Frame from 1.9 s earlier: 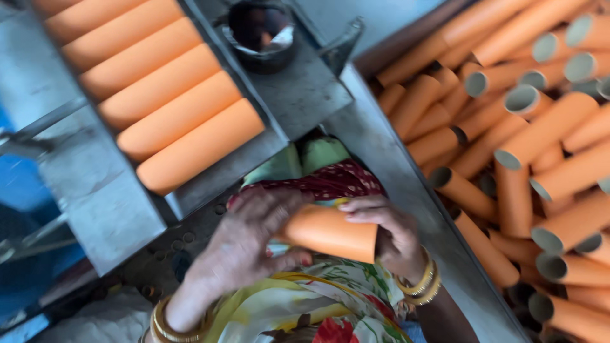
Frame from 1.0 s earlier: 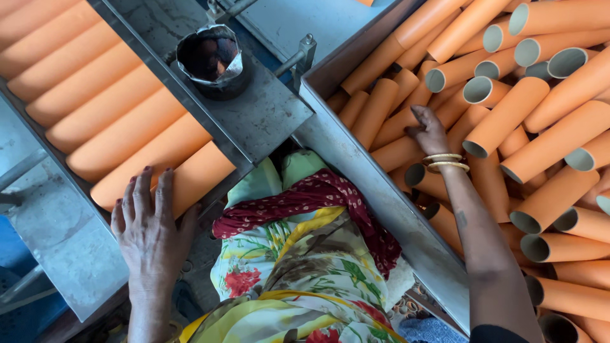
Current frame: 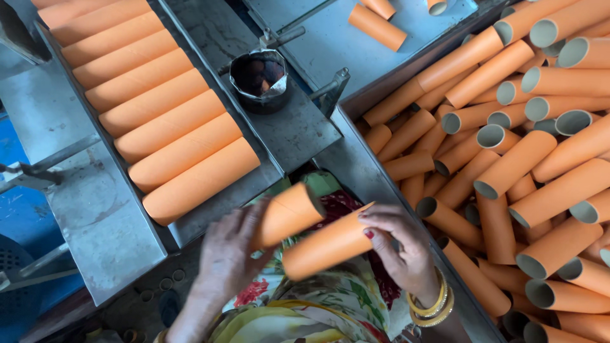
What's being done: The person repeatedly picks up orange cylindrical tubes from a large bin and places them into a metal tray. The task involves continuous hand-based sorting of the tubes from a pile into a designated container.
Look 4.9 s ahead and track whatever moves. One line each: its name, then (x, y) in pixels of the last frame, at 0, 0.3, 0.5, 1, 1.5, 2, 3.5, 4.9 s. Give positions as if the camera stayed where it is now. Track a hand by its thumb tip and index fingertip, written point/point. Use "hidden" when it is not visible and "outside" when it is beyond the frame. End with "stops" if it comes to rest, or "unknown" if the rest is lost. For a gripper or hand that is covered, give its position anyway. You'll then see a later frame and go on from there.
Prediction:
orange cardboard tube: (278, 219) (223, 194) (197, 192) (178, 157) stops
orange cardboard tube: (330, 243) (348, 228) (348, 230) (298, 215) (235, 196) (223, 184) (216, 177) (237, 193)
left hand: (273, 252)/(263, 198) (234, 220)/(211, 182) (251, 226)/(233, 185) (276, 250)/(267, 195) (227, 226)/(200, 192) (211, 218)/(186, 182) (205, 217)/(179, 185) (233, 224)/(213, 180)
right hand: (367, 232)/(364, 220) (375, 224)/(369, 214) (361, 235)/(351, 230) (398, 199)/(395, 182) (410, 225)/(415, 208) (435, 208)/(438, 198) (476, 218)/(512, 199) (427, 222)/(449, 196)

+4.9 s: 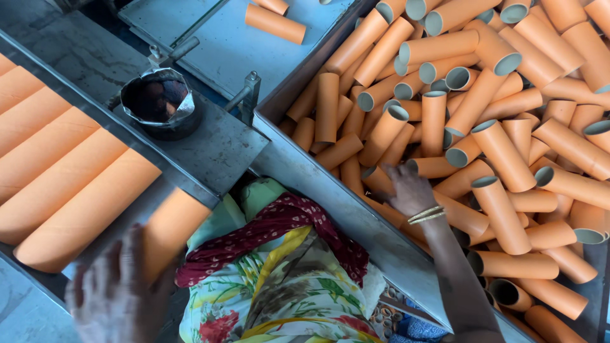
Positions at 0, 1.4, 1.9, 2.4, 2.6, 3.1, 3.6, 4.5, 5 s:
orange cardboard tube: (167, 238) (158, 242) (110, 239) (34, 268) stops
orange cardboard tube: hidden hidden (425, 194) (216, 292) (105, 293) (102, 255) (78, 233) stops
orange cardboard tube: hidden hidden hidden hidden hidden hidden (269, 282) (113, 235) (83, 208)
orange cardboard tube: hidden hidden hidden hidden hidden hidden hidden (386, 130) (261, 225)
left hand: (179, 267)/(138, 229) (164, 277)/(121, 235) (166, 259)/(128, 223) (251, 278)/(249, 230) (166, 280)/(129, 235) (140, 264)/(102, 232) (263, 289)/(244, 239) (182, 251)/(145, 212) (253, 271)/(243, 213)
right hand: (373, 195)/(385, 164) (391, 196)/(398, 172) (407, 168)/(420, 143) (322, 258)/(315, 208) (356, 186)/(359, 163) (373, 189)/(372, 158) (314, 297)/(294, 231) (392, 132)/(391, 115) (339, 210)/(332, 185)

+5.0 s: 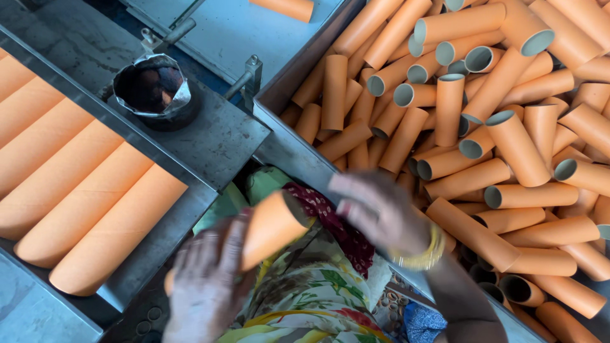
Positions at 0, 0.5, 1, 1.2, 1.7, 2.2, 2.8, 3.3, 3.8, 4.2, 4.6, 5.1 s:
orange cardboard tube: (253, 238) (146, 234) (82, 206) (82, 206) (82, 206) (82, 206) (82, 206) (82, 206) (82, 206) hidden hidden hidden
orange cardboard tube: hidden hidden (420, 156) (314, 240) (160, 245) (138, 218) (81, 207) (81, 207) (81, 207) (81, 207) (81, 207) hidden
orange cardboard tube: hidden hidden hidden (491, 137) (491, 137) (495, 139) (479, 108) (218, 251) (116, 233) (84, 203) stops
orange cardboard tube: hidden hidden hidden (481, 160) (481, 160) (465, 163) (449, 149) (291, 250) (307, 219) (261, 247) (164, 241) (125, 225)
left hand: (255, 267)/(243, 210) (168, 249)/(132, 209) (242, 253)/(219, 209) (290, 270)/(285, 226) (181, 262)/(142, 220) (155, 249)/(116, 222) (202, 251)/(176, 212) (226, 270)/(208, 216) (181, 255)/(139, 216) (257, 282)/(237, 219) (182, 258)/(144, 219) (173, 253)/(136, 221)
right hand: (343, 208)/(336, 182) (383, 212)/(378, 188) (410, 175)/(450, 133) (347, 288)/(358, 230) (490, 155)/(532, 140) (510, 155)/(525, 152) (492, 145)/(502, 146) (317, 236)/(310, 232) (338, 215)/(333, 212) (347, 219)/(337, 199) (441, 198)/(456, 186) (419, 234)/(437, 200)

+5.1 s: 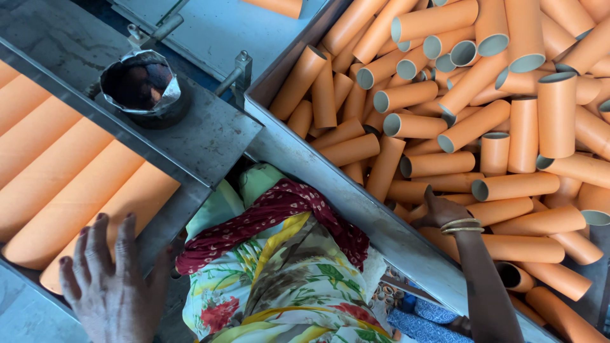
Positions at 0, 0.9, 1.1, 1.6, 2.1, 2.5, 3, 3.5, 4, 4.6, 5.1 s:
orange cardboard tube: (114, 224) (70, 204) (70, 204) (70, 204) (70, 204) (70, 204) hidden hidden hidden hidden hidden
orange cardboard tube: (440, 212) (205, 231) (144, 226) (121, 215) (70, 201) (70, 201) (70, 201) (70, 201) (70, 201) hidden hidden
orange cardboard tube: (416, 126) (416, 126) (416, 126) (424, 137) (380, 189) (203, 244) (125, 213) (71, 192) stops
orange cardboard tube: hidden hidden hidden hidden hidden hidden (395, 134) (407, 138) (204, 238) (121, 212) (112, 209)
orange cardboard tube: hidden hidden hidden hidden hidden hidden hidden hidden hidden (419, 156) (315, 219)
left hand: (165, 252)/(126, 220) (204, 259)/(168, 211) (155, 258)/(108, 221) (147, 249)/(102, 224) (270, 256)/(258, 219) (207, 262)/(176, 213) (139, 254)/(94, 226) (224, 251)/(197, 208) (212, 260)/(182, 207) (141, 243)/(100, 219) (277, 254)/(276, 214)
right hand: (412, 227)/(429, 193) (350, 132)/(367, 88) (362, 140)/(374, 108) (419, 137)/(418, 125) (404, 168)/(398, 159) (358, 148)/(359, 130) (376, 163)/(382, 143) (400, 148)/(416, 125) (352, 174)/(351, 147) (415, 155)/(415, 148) (375, 207)/(352, 207)

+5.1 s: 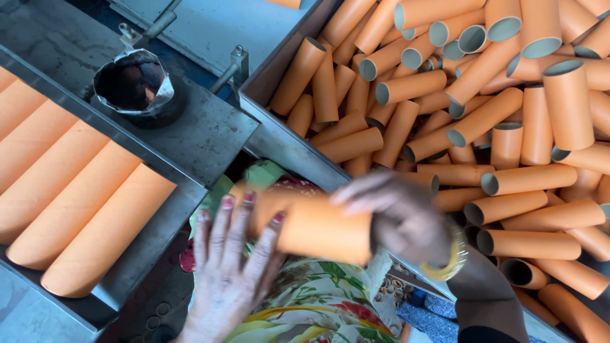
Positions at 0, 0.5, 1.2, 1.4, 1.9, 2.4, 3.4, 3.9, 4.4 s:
orange cardboard tube: (305, 225) (141, 225) (144, 207) (183, 183) (183, 183) (183, 183) (183, 183) (183, 183) hidden
orange cardboard tube: hidden hidden (379, 105) (415, 93) (374, 202) (191, 211) (47, 173) stops
orange cardboard tube: hidden hidden (372, 143) (393, 142) (377, 192) (334, 227) (135, 217) (116, 214) (108, 215)
left hand: (279, 253)/(276, 214) (155, 255)/(103, 219) (147, 251)/(115, 222) (215, 245)/(182, 206) (304, 274)/(273, 217) (206, 230)/(167, 188) (156, 242)/(99, 204) (130, 240)/(72, 213) (116, 244)/(65, 218)
right hand: (377, 206)/(353, 206) (363, 124)/(376, 108) (377, 123)/(375, 94) (407, 137)/(405, 110) (332, 278)/(328, 267) (330, 237)/(319, 228) (329, 106)/(327, 86) (310, 75)/(332, 36) (304, 114)/(316, 85)

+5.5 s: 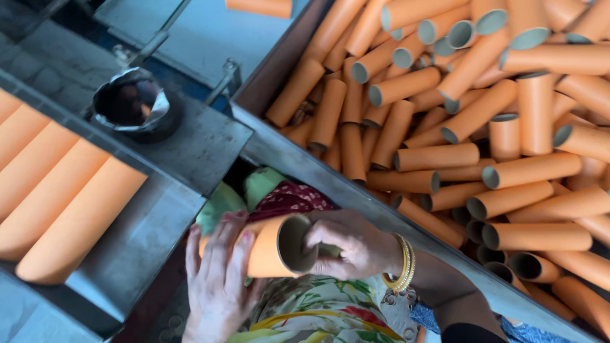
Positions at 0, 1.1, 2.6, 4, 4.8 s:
orange cardboard tube: hidden (338, 72) (103, 216) (55, 206) hidden
orange cardboard tube: hidden hidden (295, 90) (116, 216) (92, 209)
orange cardboard tube: hidden hidden (309, 116) (291, 233) (142, 220)
left hand: (268, 262)/(249, 229) (153, 233)/(103, 199) (134, 237)/(89, 210) (127, 245)/(76, 220) (153, 253)/(105, 213)
right hand: (299, 268)/(305, 245) (354, 86)/(367, 50) (310, 85)/(316, 60) (321, 234)/(308, 230) (464, 160)/(477, 138)

